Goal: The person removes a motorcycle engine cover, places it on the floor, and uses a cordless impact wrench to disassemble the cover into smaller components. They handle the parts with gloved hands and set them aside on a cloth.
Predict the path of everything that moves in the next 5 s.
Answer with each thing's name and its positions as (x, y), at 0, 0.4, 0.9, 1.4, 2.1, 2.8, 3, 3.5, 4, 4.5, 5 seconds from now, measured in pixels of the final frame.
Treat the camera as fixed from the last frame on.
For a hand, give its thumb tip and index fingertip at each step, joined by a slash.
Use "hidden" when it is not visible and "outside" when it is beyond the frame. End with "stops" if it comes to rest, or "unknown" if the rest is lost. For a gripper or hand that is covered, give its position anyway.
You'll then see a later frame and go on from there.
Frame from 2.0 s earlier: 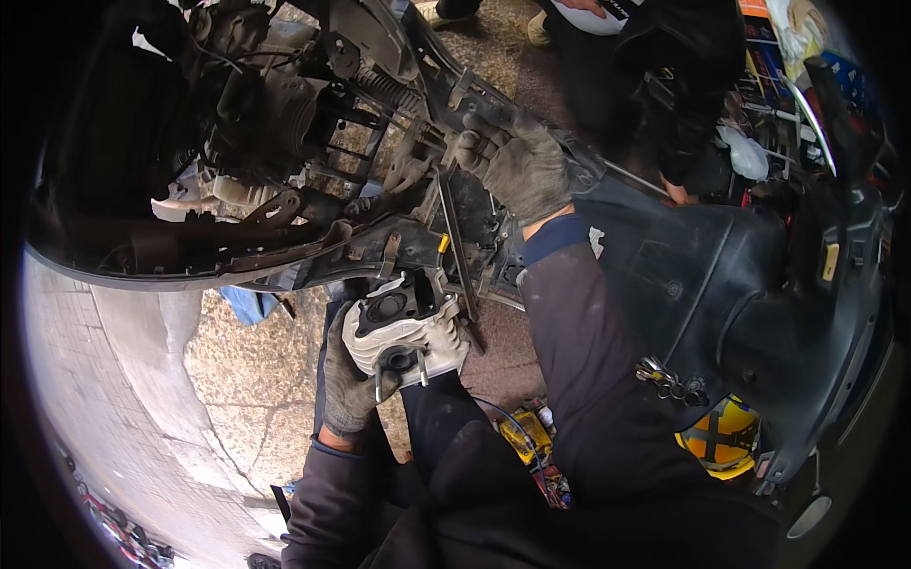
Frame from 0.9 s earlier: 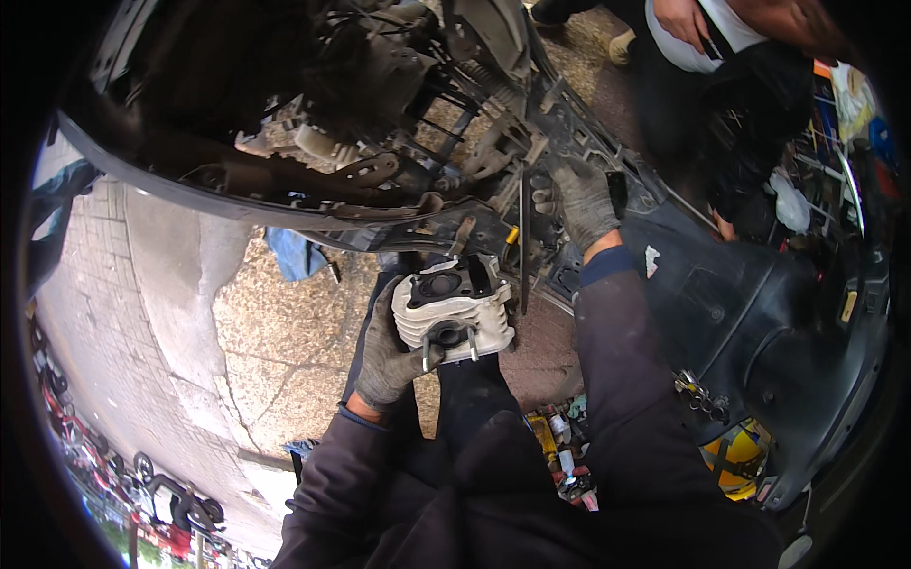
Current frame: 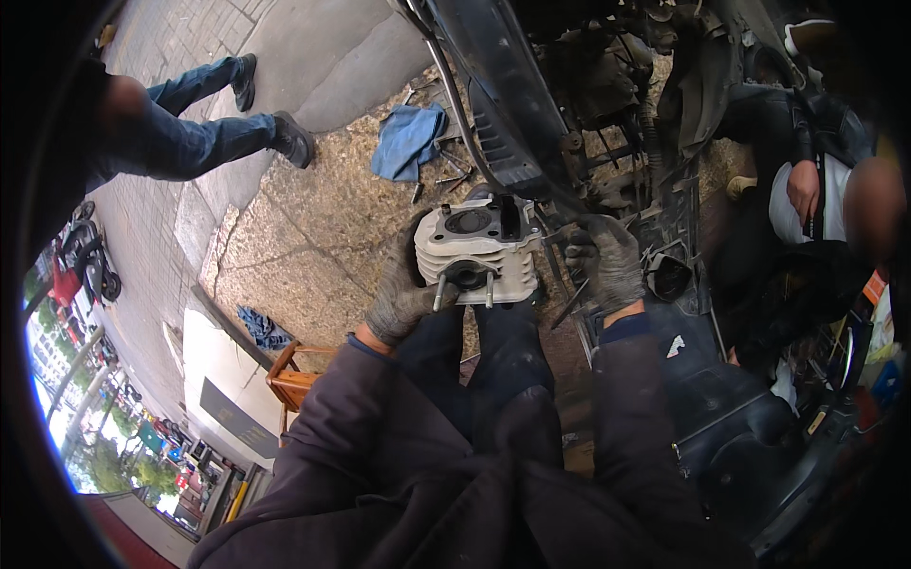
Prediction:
silver finned cylinder head with studs: (477, 249) (470, 271) (419, 277) (393, 278) (397, 264) (397, 226) (392, 200) (397, 148) (398, 158) stops
left hand: (457, 298)/(439, 210) (458, 338)/(420, 238) (365, 306)/(390, 246) (327, 275)/(370, 244) (333, 256)/(380, 239) (382, 235)/(365, 205) (385, 200)/(363, 185) (402, 149)/(369, 140) (380, 158)/(368, 154) (371, 178)/(366, 170) outside
right hand: (593, 217)/(583, 220) (528, 215)/(518, 218) (467, 227)/(465, 218) (433, 225)/(433, 216) (428, 214)/(430, 213) (436, 197)/(437, 200) (432, 218)/(439, 219) (450, 267)/(449, 268) (447, 267)/(445, 268) (440, 275)/(439, 271) (523, 283)/(517, 281)

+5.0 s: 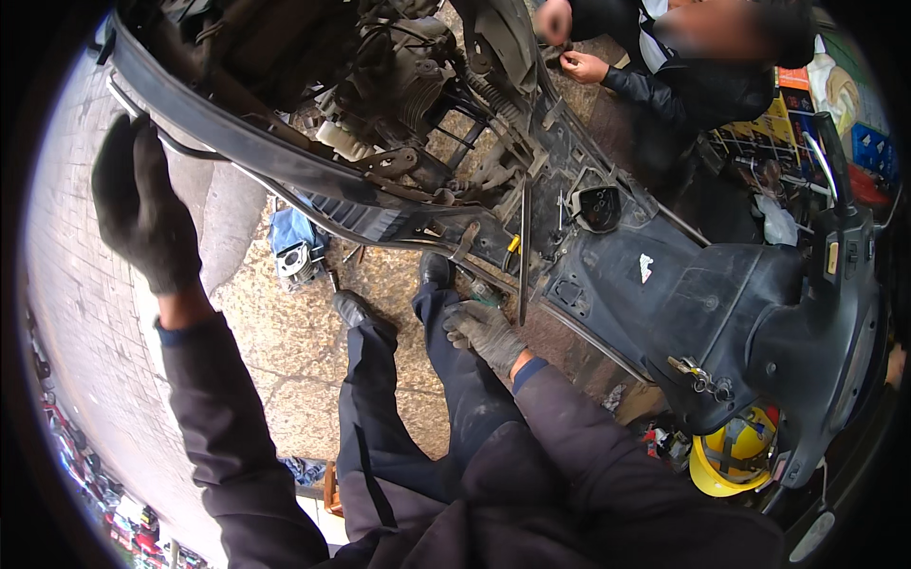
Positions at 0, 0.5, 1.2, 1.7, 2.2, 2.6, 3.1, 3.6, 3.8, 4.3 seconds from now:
left hand: (145, 140)/(131, 120) (218, 54)/(210, 33) (199, 70)/(194, 45) (181, 76)/(183, 47) (179, 78)/(180, 51) (187, 83)/(176, 59) (480, 151)/(463, 130) (484, 111)/(497, 111) (481, 114)/(495, 113) (484, 124)/(490, 128)
right hand: (452, 315)/(447, 315) (496, 216)/(489, 219) (483, 130)/(484, 127) (478, 122)/(472, 118) (479, 118)/(482, 113) (490, 116)/(488, 108) (491, 119)/(493, 110) (487, 127)/(488, 119) (493, 129)/(490, 116) (506, 116)/(497, 113)

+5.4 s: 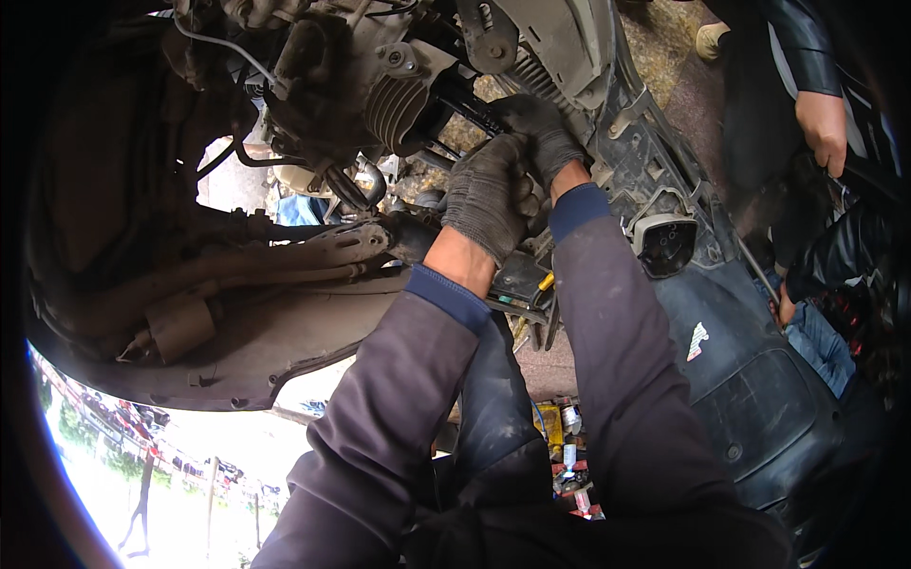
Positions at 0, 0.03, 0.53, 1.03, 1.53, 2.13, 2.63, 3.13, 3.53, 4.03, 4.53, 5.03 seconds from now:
long black cam chain guide: (467, 108) (467, 109) (466, 108) (468, 107) (470, 109) (468, 108) (481, 116) (594, 248) (652, 281) (643, 267) hidden hidden
left hand: (517, 137)/(522, 142) (517, 137)/(523, 142) (523, 136)/(518, 154) (518, 131)/(515, 147) (522, 137)/(521, 148) (519, 137)/(526, 139) (515, 137)/(516, 141) (522, 134)/(525, 142) (543, 138)/(542, 148) (554, 168)/(552, 173) (407, 123)/(418, 144) (399, 104)/(413, 113)
right hand: (496, 118)/(485, 111) (497, 117)/(486, 111) (510, 125)/(501, 116) (516, 131)/(502, 117) (530, 141)/(512, 120) (504, 121)/(489, 105) (541, 146)/(531, 131) (615, 302)/(615, 292) (629, 316)/(623, 309) (636, 312)/(626, 308) (592, 226)/(601, 202) (418, 109)/(450, 51)

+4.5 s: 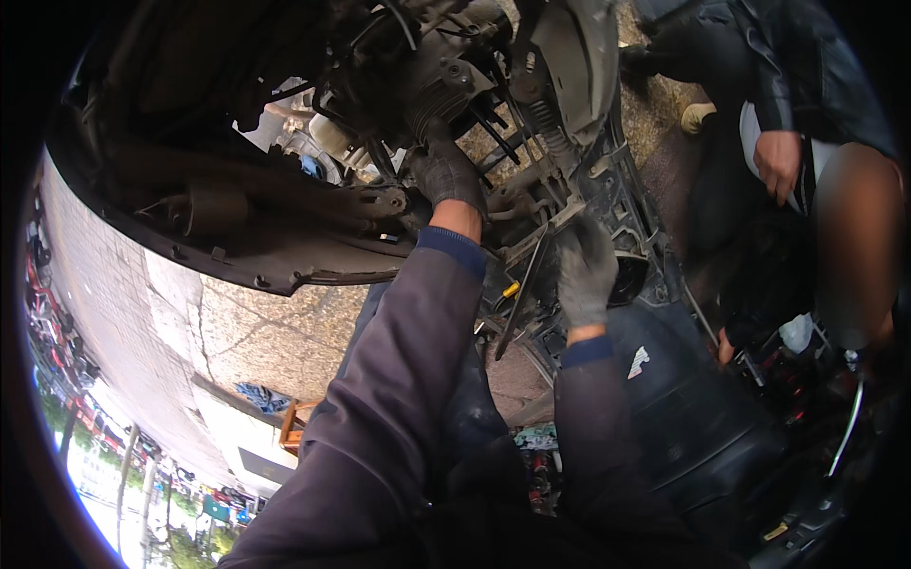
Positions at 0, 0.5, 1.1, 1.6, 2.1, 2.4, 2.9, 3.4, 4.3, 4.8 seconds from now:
silver finned cylinder block with dark bore: (444, 102) (447, 97) (445, 100) (446, 100) (449, 99) (451, 100) (459, 111) (460, 121) (510, 178) (521, 186)
left hand: (434, 125)/(432, 147) (431, 108)/(433, 121) (446, 104)/(441, 124) (444, 98)/(434, 119) (443, 96)/(434, 117) (445, 99)/(436, 121) (461, 110)/(446, 135) (465, 123)/(448, 138) (521, 179)/(489, 186) (525, 196)/(519, 194)
right hand: (565, 236)/(574, 222) (455, 114)/(491, 78) (444, 69)/(493, 65) (445, 69)/(490, 63) (450, 70)/(489, 65) (449, 66)/(487, 67) (464, 76)/(493, 78) (477, 107)/(505, 85) (540, 177)/(564, 152) (532, 179)/(560, 160)

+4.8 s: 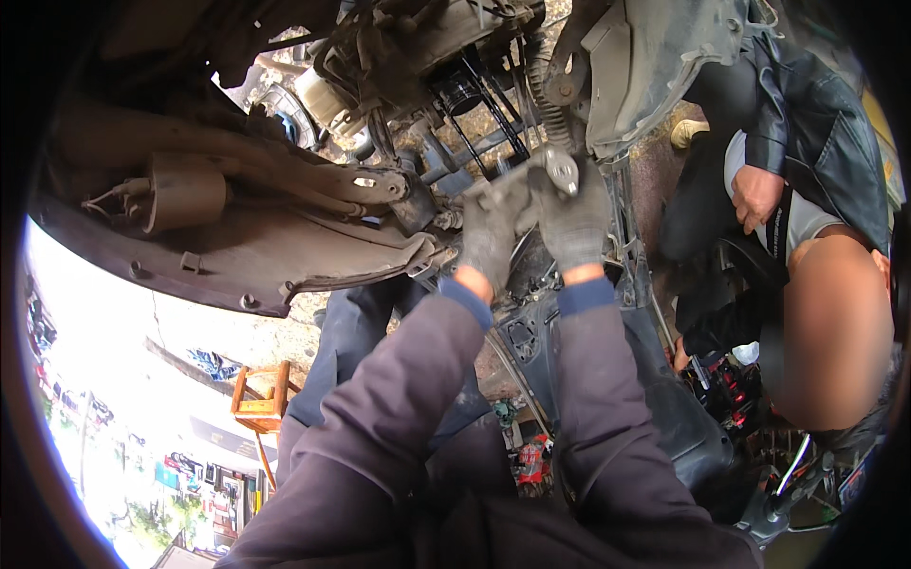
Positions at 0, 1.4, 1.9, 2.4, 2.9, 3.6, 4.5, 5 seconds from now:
silver finned cylinder block with dark bore: (524, 188) (401, 354) (374, 348) (411, 399) (374, 386) (376, 383) (461, 363) (484, 310)
left hand: (520, 193)/(508, 186) (393, 418)/(369, 349) (365, 395)/(335, 331) (409, 472)/(377, 409) (378, 454)/(324, 392) (338, 416)/(310, 363) (307, 352)/(302, 330) (311, 341)/(307, 320)
right hand: (530, 178)/(559, 163) (400, 441)/(458, 395) (396, 444)/(446, 410) (424, 464)/(452, 436) (386, 440)/(413, 409) (377, 420)/(406, 398) (463, 372)/(481, 372) (474, 352)/(483, 352)

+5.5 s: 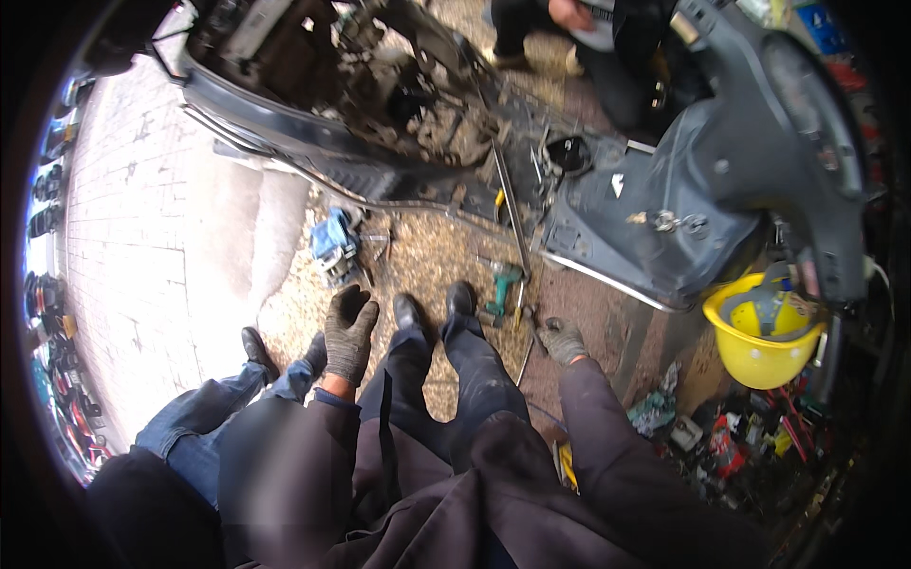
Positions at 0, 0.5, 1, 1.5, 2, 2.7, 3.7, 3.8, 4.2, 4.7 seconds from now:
left hand: (370, 306)/(359, 289) (295, 328)/(283, 302) (301, 306)/(285, 276) (369, 285)/(350, 256) (336, 321)/(319, 290) (284, 341)/(281, 320) (336, 269)/(327, 258) (344, 264)/(335, 255) (358, 251)/(348, 244) (292, 159)/(282, 154)
right hand: (538, 330)/(543, 326) (550, 310)/(557, 299) (554, 331)/(561, 319) (802, 347)/(798, 343) (651, 318)/(649, 316) (602, 337)/(590, 342) (544, 298)/(540, 293) (544, 298)/(539, 291) (549, 294)/(545, 291) (553, 288)/(547, 288)

